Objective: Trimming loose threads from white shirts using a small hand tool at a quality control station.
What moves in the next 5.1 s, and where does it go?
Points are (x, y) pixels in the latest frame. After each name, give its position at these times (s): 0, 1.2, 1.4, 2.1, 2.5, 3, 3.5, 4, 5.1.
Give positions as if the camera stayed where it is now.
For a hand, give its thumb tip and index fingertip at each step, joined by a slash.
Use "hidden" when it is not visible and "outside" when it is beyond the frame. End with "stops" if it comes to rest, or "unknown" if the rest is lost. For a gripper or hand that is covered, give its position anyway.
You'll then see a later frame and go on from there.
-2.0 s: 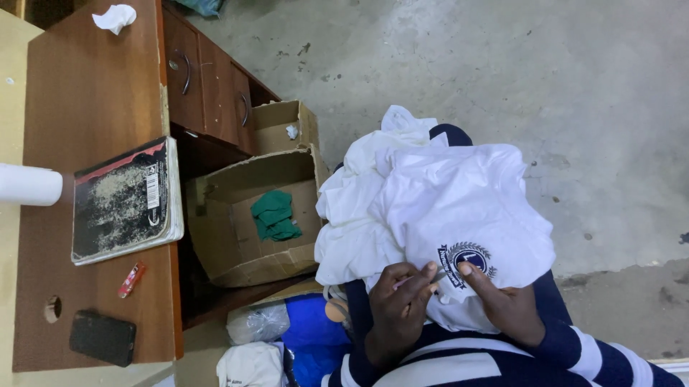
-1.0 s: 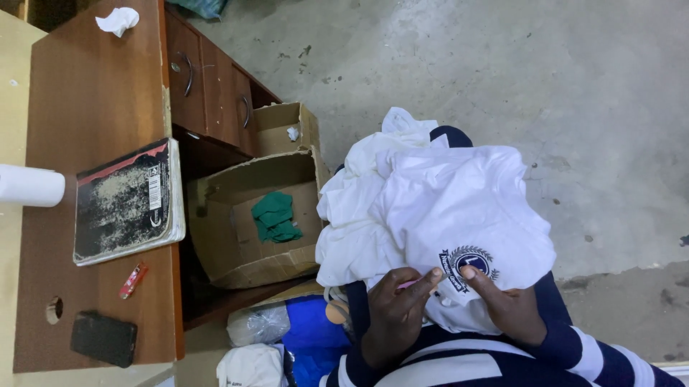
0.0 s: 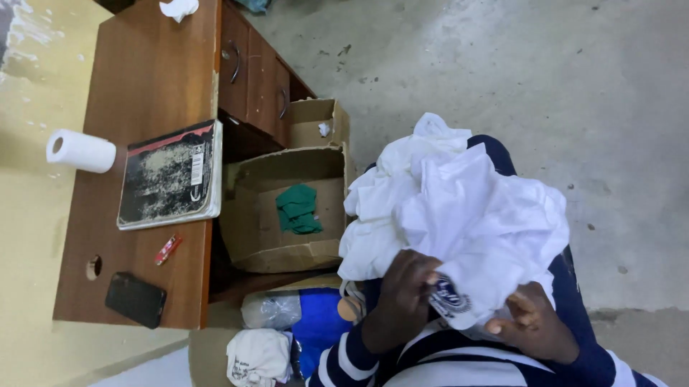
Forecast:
white shirt with navy crest: (487, 234) (322, 282) (324, 272) stops
off-white shirt with blue crest: (371, 245) (371, 245) (371, 245) (432, 241) (438, 268) (446, 251) stops
pink-handled thread snips: hidden (309, 264) (300, 253) (396, 264) (415, 279) (442, 302) (443, 295) stops
left hand: (430, 276)/(439, 267) (311, 260)/(308, 250) (296, 246)/(302, 238) (425, 255)/(416, 254) (427, 275)/(426, 269) (449, 306)/(445, 274) (449, 297)/(442, 273) (453, 295)/(444, 272) (447, 289)/(441, 271)
right hand: (489, 323)/(489, 308) (471, 264)/(474, 238) (477, 250)/(507, 206) (515, 272)/(527, 217) (466, 337)/(450, 295) (488, 278)/(484, 237) (484, 283)/(485, 245) (484, 279)/(483, 241) (481, 291)/(479, 259)

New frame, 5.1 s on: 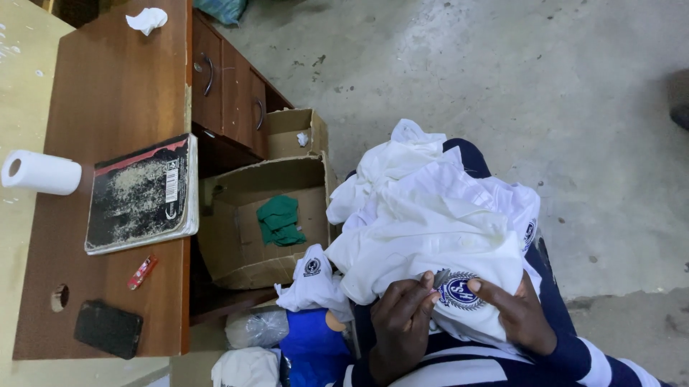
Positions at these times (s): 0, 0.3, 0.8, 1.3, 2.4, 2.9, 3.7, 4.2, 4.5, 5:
left hand: (437, 291)/(430, 273) (434, 291)/(427, 274) (431, 300)/(429, 279) (433, 296)/(430, 277) (432, 298)/(433, 277) (433, 299)/(439, 283) (435, 297)/(439, 280) (435, 297)/(440, 281) (434, 297)/(441, 283) (431, 292)/(431, 278)
right hand: (469, 290)/(465, 259) (467, 305)/(467, 277) (496, 287)/(480, 277) (474, 280)/(468, 252) (462, 279)/(447, 272) (461, 283)/(456, 288) (456, 290)/(447, 281) (457, 291)/(444, 277) (456, 289)/(445, 279) (466, 278)/(446, 265)

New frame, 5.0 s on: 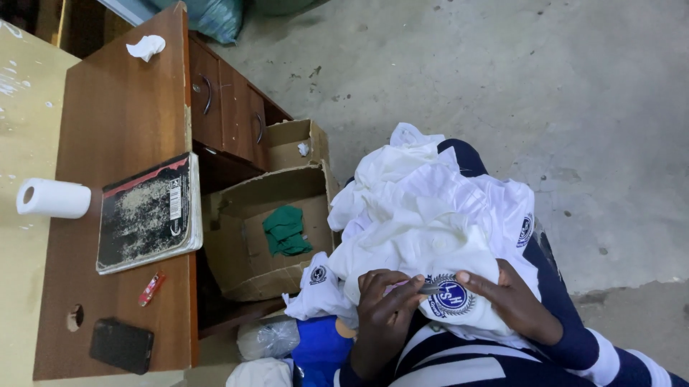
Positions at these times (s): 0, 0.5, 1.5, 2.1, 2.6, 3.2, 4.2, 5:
pink-handled thread snips: (415, 288) (418, 286) (419, 282) (418, 290) (420, 293) (419, 287) (424, 290) (429, 295)
left hand: (423, 292)/(422, 278) (428, 291)/(426, 276) (430, 285)/(426, 274) (428, 295)/(424, 280) (427, 307)/(433, 292) (425, 302)/(432, 289) (429, 305)/(435, 297) (427, 302)/(436, 298)
right hand: (457, 276)/(440, 264) (458, 271)/(449, 258) (452, 277)/(441, 258) (460, 270)/(447, 268) (454, 277)/(445, 280) (454, 278)/(444, 279) (465, 304)/(453, 276) (444, 296)/(430, 286)

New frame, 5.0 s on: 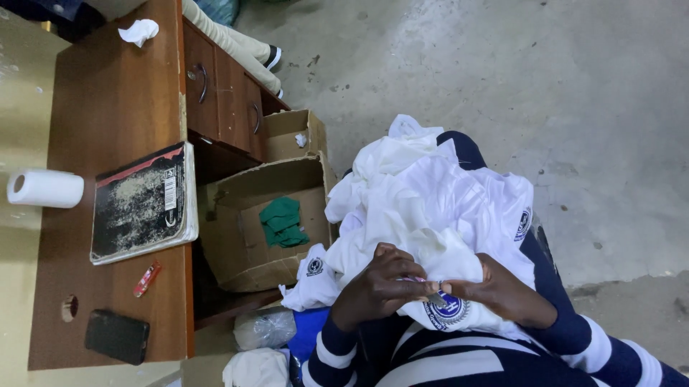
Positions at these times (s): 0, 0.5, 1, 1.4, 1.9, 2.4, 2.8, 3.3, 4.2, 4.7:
pink-handled thread snips: (425, 287) (421, 281) (434, 286) (436, 285) (439, 287) (436, 286) (436, 285) stops
left hand: (423, 294)/(433, 289) (426, 291)/(430, 275) (441, 290)/(437, 273) (444, 289)/(441, 273) (447, 292)/(444, 279) (444, 288)/(440, 273) (443, 289)/(441, 273) (444, 289)/(441, 272) (445, 289)/(442, 273) (444, 281)/(446, 274)
right hand: (441, 288)/(426, 278) (469, 286)/(458, 261) (455, 257)/(445, 232) (455, 256)/(444, 239) (453, 257)/(443, 242) (454, 258)/(443, 240) (455, 256)/(440, 243) (454, 254)/(441, 249) (458, 255)/(453, 252) (456, 255)/(451, 253)

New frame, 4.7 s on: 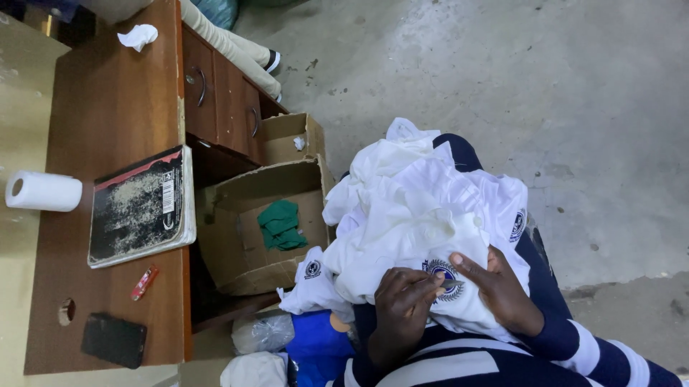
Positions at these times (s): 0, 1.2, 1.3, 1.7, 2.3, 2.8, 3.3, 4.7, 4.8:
off-white shirt with blue crest: (418, 252) (409, 261) (418, 262) (422, 254) (425, 252) (425, 250) (422, 251) (429, 240) (436, 238)
pink-handled thread snips: (436, 284) (388, 265) (377, 271) (399, 287) (400, 290) (399, 289) (402, 287) (413, 292) (413, 293)
left hand: (440, 283)/(441, 276) (397, 267)/(393, 249) (384, 275)/(375, 253) (408, 292)/(404, 272) (406, 299)/(409, 276) (404, 295)/(408, 275) (403, 287)/(408, 276) (413, 297)/(405, 277) (413, 305)/(406, 276)
right hand: (452, 257)/(447, 255) (429, 319)/(417, 290) (445, 302)/(429, 269) (470, 299)/(460, 271) (460, 284)/(450, 249) (458, 282)/(452, 247) (455, 281)/(447, 244) (506, 284)/(480, 264) (484, 285)/(489, 265)

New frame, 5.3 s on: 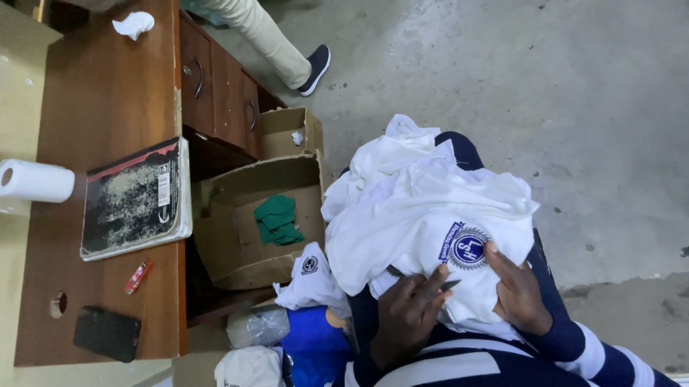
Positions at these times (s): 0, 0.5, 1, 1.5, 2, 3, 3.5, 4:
off-white shirt with blue crest: (433, 233) (434, 235) (435, 235) (434, 235) (433, 235) (434, 237) (431, 242) (432, 248)
pink-handled thread snips: (439, 288) (427, 288) (427, 288) (426, 288) (428, 287) (428, 288) (415, 298) (355, 257)
left hand: (448, 291)/(443, 270) (432, 293)/(426, 269) (430, 293)/(426, 270) (429, 295)/(425, 269) (428, 292)/(423, 273) (431, 293)/(425, 276) (425, 297)/(415, 274) (365, 254)/(349, 218)
right hand: (480, 290)/(491, 250) (508, 276)/(488, 258) (508, 276)/(489, 259) (486, 278)/(487, 259) (506, 276)/(487, 260) (482, 285)/(488, 263) (484, 281)/(468, 272) (465, 296)/(449, 265)

